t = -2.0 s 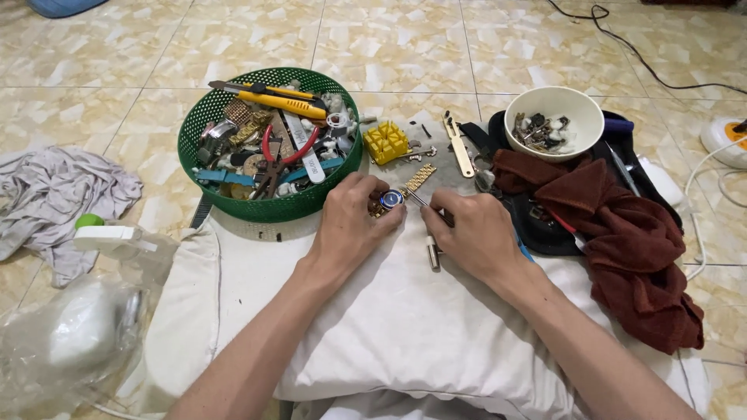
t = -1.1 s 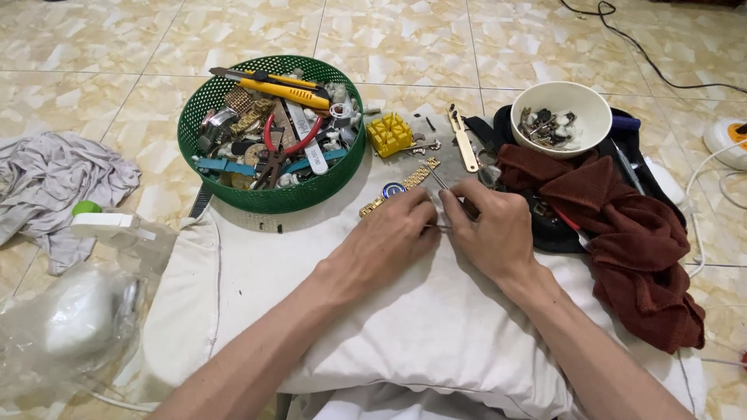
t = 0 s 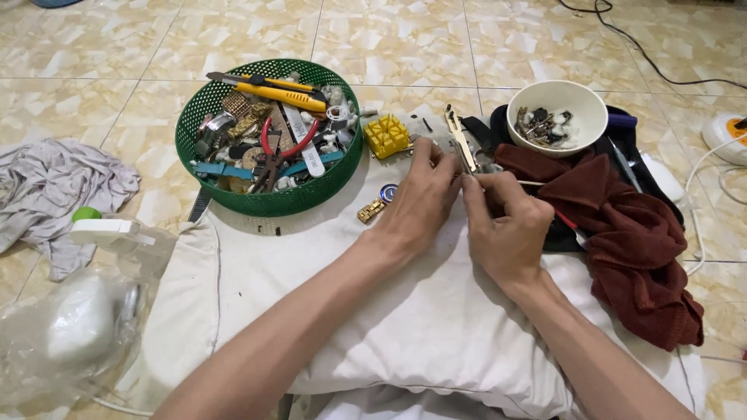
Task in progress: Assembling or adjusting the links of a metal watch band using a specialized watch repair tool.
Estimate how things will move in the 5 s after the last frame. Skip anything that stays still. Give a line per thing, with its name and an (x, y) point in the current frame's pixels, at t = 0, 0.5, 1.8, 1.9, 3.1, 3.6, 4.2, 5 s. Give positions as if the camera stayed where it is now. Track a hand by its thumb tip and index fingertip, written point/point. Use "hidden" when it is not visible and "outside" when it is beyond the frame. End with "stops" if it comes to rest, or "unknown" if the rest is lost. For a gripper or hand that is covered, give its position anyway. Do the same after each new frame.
metal tweezers: (466, 167) (458, 173) (431, 208) (439, 209) (447, 200) (431, 213) (443, 205) (433, 211)
small hammer with thin metal handle: (514, 181) (532, 195) stops
left hand: (454, 177)/(455, 171) (433, 202)/(446, 176) (396, 199)/(387, 180) (396, 200)/(387, 179) (400, 195)/(390, 181) (402, 193)/(388, 187) (404, 197)/(388, 188) (397, 184)/(387, 192)
right hand: (471, 177)/(467, 185) (460, 182)/(458, 189) (434, 208)/(440, 210) (435, 208)/(441, 210) (446, 201)/(456, 209) (435, 213)/(440, 221) (448, 207)/(454, 216) (434, 212)/(440, 219)

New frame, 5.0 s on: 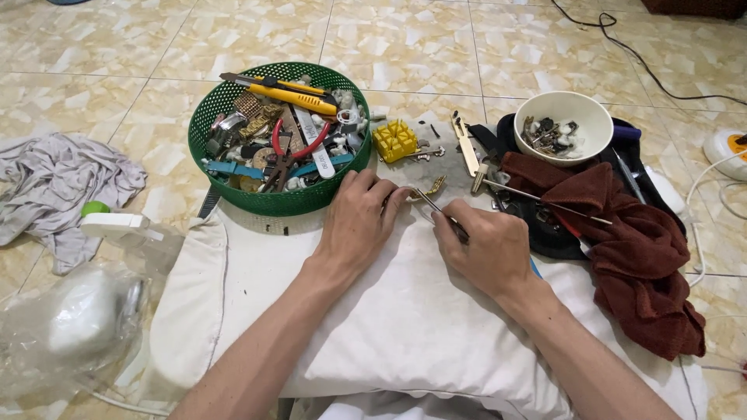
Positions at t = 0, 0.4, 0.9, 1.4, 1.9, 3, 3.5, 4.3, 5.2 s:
left hand: (406, 186)/(396, 194) (401, 195)/(401, 180) (400, 195)/(399, 180) (402, 197)/(399, 185) (403, 199)/(399, 186) (403, 199)/(401, 189) (404, 204)/(387, 176) (405, 202)/(386, 166) (406, 206)/(395, 192)
right hand: (442, 214)/(447, 222) (446, 211)/(452, 219) (440, 211)/(448, 217) (438, 206)/(446, 210) (441, 208)/(444, 213) (439, 207)/(444, 212) (432, 212)/(440, 216) (425, 221)/(429, 222) (427, 219)/(432, 223)

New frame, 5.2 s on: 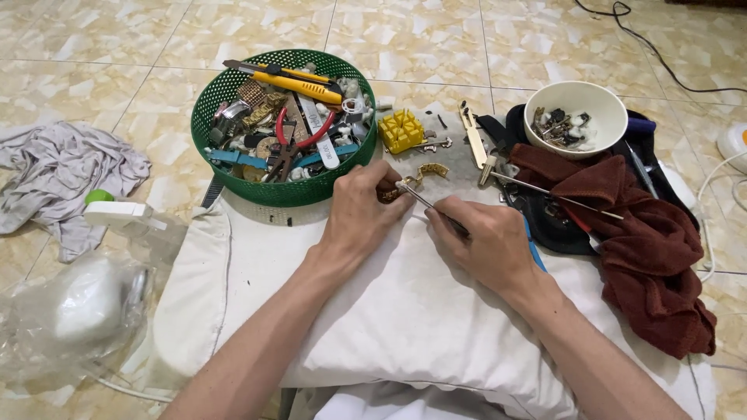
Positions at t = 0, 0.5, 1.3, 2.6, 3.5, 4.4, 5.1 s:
metal tweezers: (435, 211) (440, 205) (431, 212) (445, 202) (451, 198) (445, 201) (439, 208)
left hand: (411, 198)/(400, 183) (411, 199)/(402, 190) (404, 198)/(401, 189) (411, 199)/(403, 187) (406, 183)/(403, 170) (409, 186)/(404, 188) (407, 194)/(401, 190)
right hand: (433, 210)/(437, 215) (436, 207)/(442, 212) (431, 214)/(435, 216) (443, 204)/(449, 210) (448, 197)/(452, 204) (441, 204)/(449, 211) (436, 209)/(442, 212)

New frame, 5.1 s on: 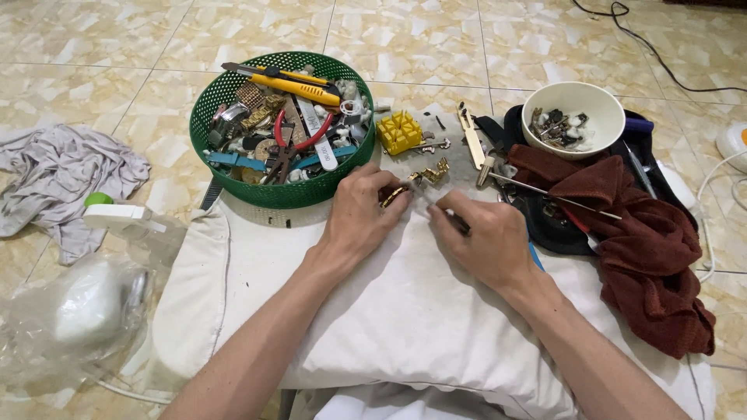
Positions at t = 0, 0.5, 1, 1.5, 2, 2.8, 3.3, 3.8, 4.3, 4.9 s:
metal tweezers: (438, 209) (442, 206) (447, 197) (446, 197) (447, 198) (449, 198) (443, 202) (443, 203) (452, 196) (453, 196)
right hand: (435, 210)/(441, 213) (435, 209)/(442, 212) (445, 200)/(453, 206) (446, 201)/(453, 207) (444, 200)/(452, 206) (447, 202)/(453, 206) (441, 204)/(447, 211) (441, 206)/(447, 212) (447, 201)/(454, 205) (448, 198)/(455, 203)

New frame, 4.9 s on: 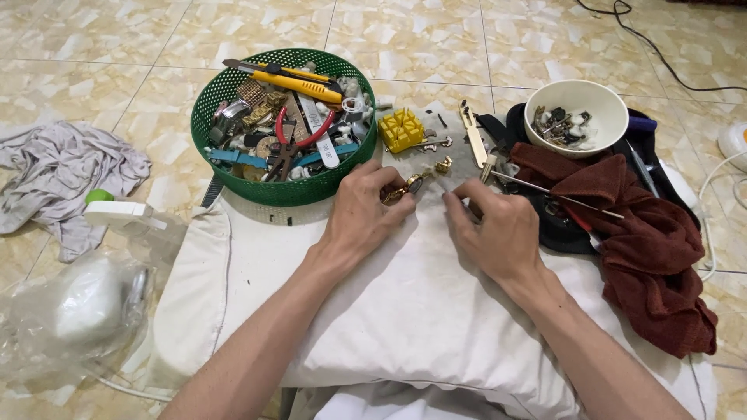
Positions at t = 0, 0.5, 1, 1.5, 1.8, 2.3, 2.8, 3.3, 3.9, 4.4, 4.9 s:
metal tweezers: (454, 195) (445, 202) (446, 206) (439, 211) (445, 203) (444, 205) (445, 203) (450, 199) (434, 214) (435, 213) (443, 205)
right hand: (448, 197)/(456, 201) (442, 205)/(449, 212) (442, 207)/(449, 212) (436, 212)/(443, 215) (441, 205)/(447, 209) (441, 206)/(446, 209) (441, 206)/(448, 211) (448, 202)/(455, 209) (433, 215)/(440, 220) (435, 214)/(440, 218) (439, 208)/(446, 214)

